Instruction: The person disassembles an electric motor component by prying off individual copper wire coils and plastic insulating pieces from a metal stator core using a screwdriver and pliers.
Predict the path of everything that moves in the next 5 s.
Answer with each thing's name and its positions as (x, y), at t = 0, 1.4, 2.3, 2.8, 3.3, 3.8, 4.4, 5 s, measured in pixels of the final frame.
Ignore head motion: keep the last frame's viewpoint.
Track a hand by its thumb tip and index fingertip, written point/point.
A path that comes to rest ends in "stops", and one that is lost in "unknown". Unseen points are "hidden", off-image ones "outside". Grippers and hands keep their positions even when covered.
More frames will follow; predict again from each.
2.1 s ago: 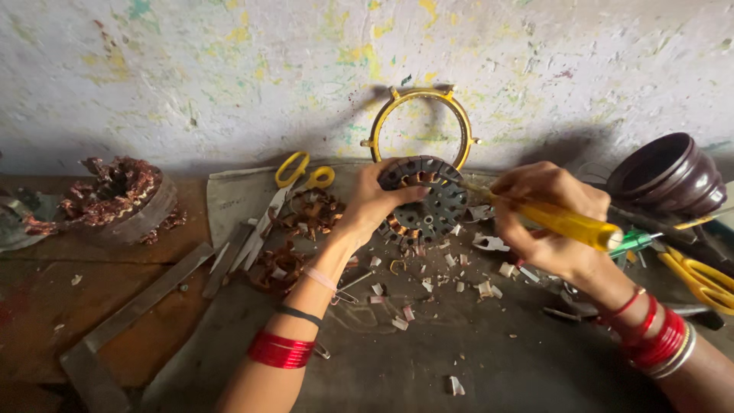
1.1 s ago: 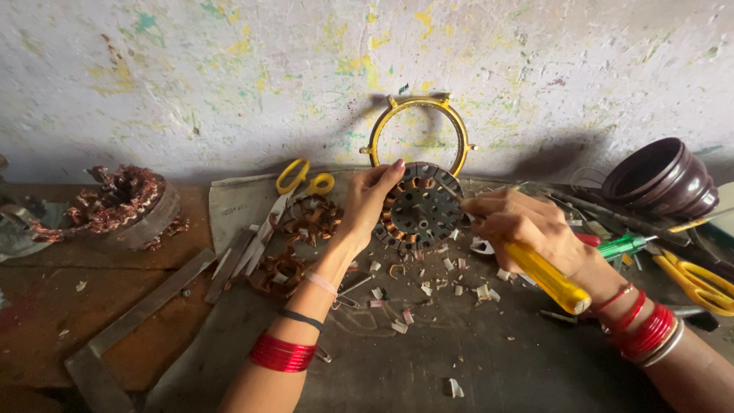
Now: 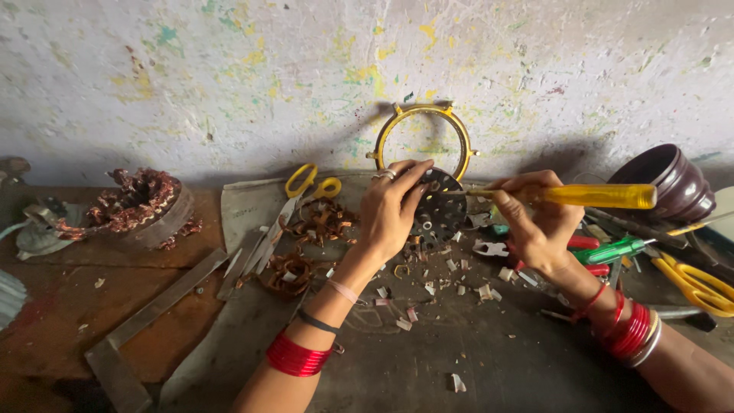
yellow-handled screwdriver: (548, 194) (494, 277) (547, 215) (526, 237) (524, 239) (514, 243) (521, 248) (522, 218)
right hand: (501, 193)/(511, 186) (469, 242)/(467, 229) (497, 207)/(507, 197) (479, 218)/(495, 209) (479, 220)/(493, 213) (486, 222)/(482, 217) (487, 223)/(489, 220) (485, 209)/(488, 203)

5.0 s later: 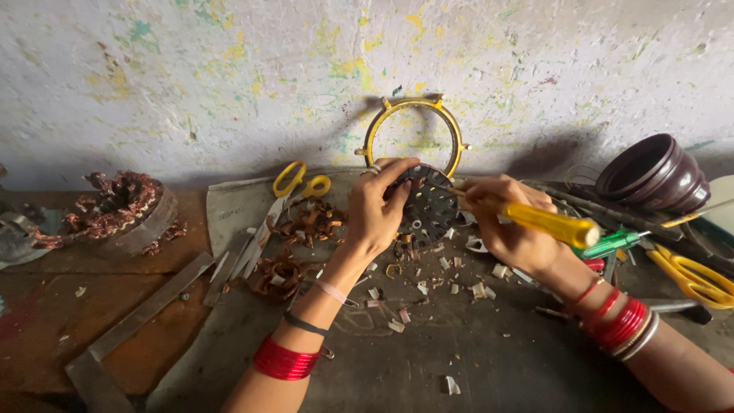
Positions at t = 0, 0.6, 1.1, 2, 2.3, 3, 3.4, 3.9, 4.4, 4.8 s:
yellow-handled screwdriver: (510, 211) (473, 238) (528, 206) (520, 190) (520, 185) (521, 166) (522, 174) (518, 186) (528, 154) (527, 162)
right hand: (472, 204)/(475, 197) (457, 219)/(452, 207) (480, 198)/(491, 191) (477, 195)/(493, 183) (480, 194)/(487, 179) (484, 183)/(496, 165) (484, 190)/(492, 170) (481, 183)/(489, 173) (482, 168)/(498, 148) (492, 168)/(494, 164)

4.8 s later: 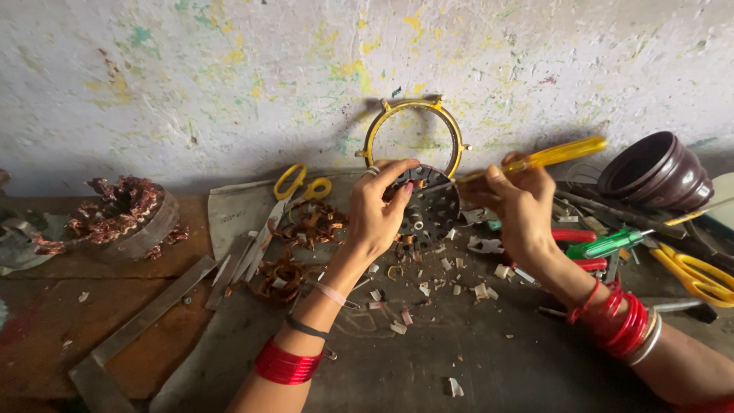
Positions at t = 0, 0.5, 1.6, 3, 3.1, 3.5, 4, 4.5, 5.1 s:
yellow-handled screwdriver: (528, 163) (481, 230) (529, 175) (530, 180) (529, 179) (527, 183) (518, 190) (515, 190) (563, 217)
left hand: (409, 185)/(414, 163) (407, 188)/(415, 165) (415, 191)/(425, 167) (423, 190)/(433, 172) (423, 190)/(433, 171) (422, 189)/(431, 169) (421, 190)/(431, 172) (421, 189)/(435, 172) (411, 187)/(421, 167)
right hand: (493, 169)/(495, 165) (472, 238)/(464, 214) (489, 188)/(500, 170) (490, 191)/(499, 176) (490, 191)/(499, 178) (487, 196)/(497, 177) (481, 199)/(488, 186) (479, 198)/(487, 185) (510, 200)/(530, 185)

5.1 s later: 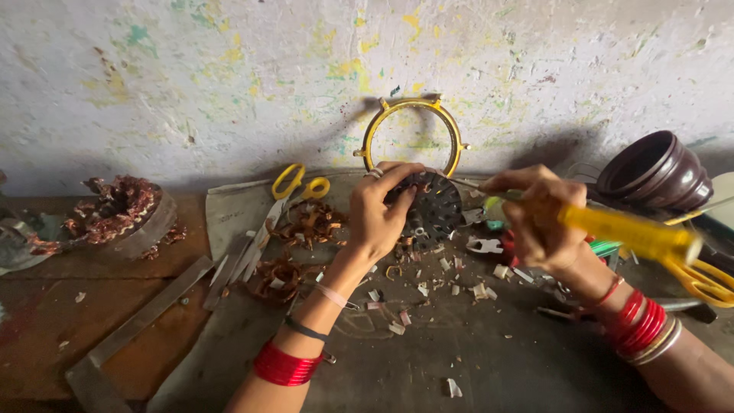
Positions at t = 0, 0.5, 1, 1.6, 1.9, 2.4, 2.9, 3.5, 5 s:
yellow-handled screwdriver: (564, 216) (519, 223) (516, 227) (539, 188) (549, 166) (554, 184) (528, 209) (536, 186) (550, 155)
left hand: (411, 187)/(421, 167) (417, 188)/(425, 168) (416, 188)/(425, 170) (417, 187)/(425, 166) (419, 190)/(426, 171) (403, 183)/(412, 160) (402, 183)/(410, 162) (401, 177)/(403, 164) (406, 172)/(403, 186)
right hand: (510, 199)/(530, 184) (476, 213)/(492, 203) (474, 216)/(490, 206) (487, 190)/(503, 174) (502, 173)/(518, 160) (501, 177)/(523, 168) (480, 204)/(499, 192) (488, 184)/(502, 175) (510, 151)/(521, 144)

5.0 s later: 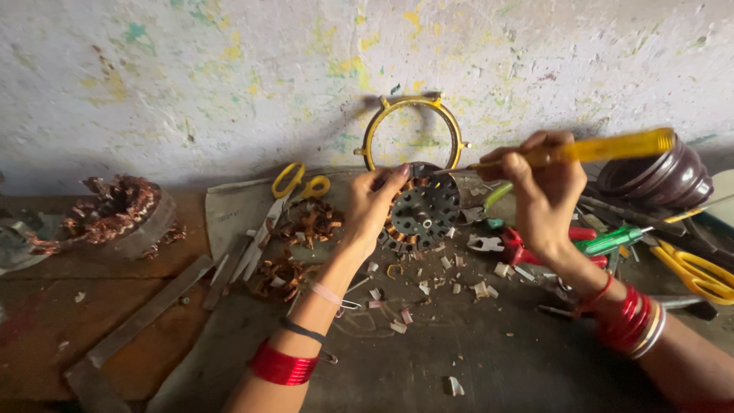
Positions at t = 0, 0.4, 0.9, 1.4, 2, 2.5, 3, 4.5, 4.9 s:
yellow-handled screwdriver: (550, 155) (497, 92) (465, 76) (476, 76) (432, 72) (435, 74) (447, 92) (467, 203) (465, 202)
right hand: (511, 150)/(522, 144) (473, 101)/(479, 97) (443, 114)/(449, 108) (477, 43)/(476, 35) (451, 5)/(430, 49) (445, 8)/(429, 50) (471, 44)/(444, 88) (443, 214)/(427, 185) (460, 200)/(432, 187)

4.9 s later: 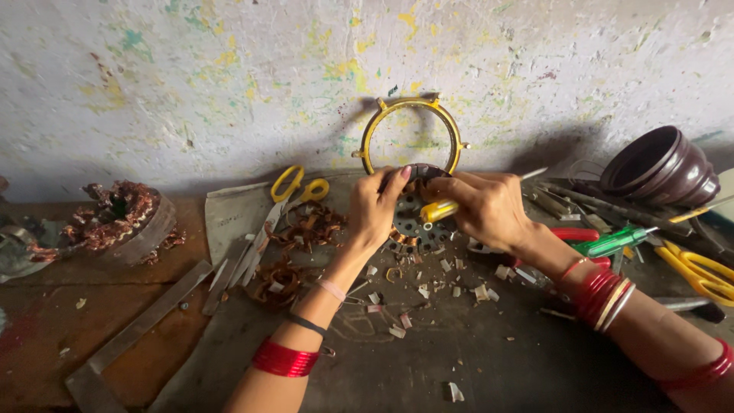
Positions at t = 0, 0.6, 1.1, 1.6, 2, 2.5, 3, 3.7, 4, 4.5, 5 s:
yellow-handled screwdriver: (464, 201) (576, 133) (513, 134) (460, 124) (432, 151) (433, 154) (427, 151) (494, 198) (467, 234) stops
small copper wire coil: (421, 187) (422, 183) (422, 183) (429, 189) (432, 189) (431, 184) (416, 186) (414, 183) (410, 174) (406, 174) (410, 168)
left hand: (406, 172)/(407, 187) (422, 191)/(414, 183) (425, 195)/(416, 180) (427, 197)/(418, 183) (427, 194)/(419, 182) (423, 190)/(415, 175) (432, 197)/(414, 176) (430, 188)/(417, 172) (410, 181)/(413, 171) (416, 179)/(402, 166) (406, 174)/(403, 165)
right hand: (459, 198)/(432, 186) (612, 97)/(574, 116) (554, 101)/(540, 119) (474, 100)/(467, 117) (453, 106)/(452, 126) (453, 109)/(451, 128) (450, 106)/(448, 127) (470, 176)/(484, 190) (468, 185)/(490, 196) (415, 169)/(405, 165) (418, 172)/(408, 167)

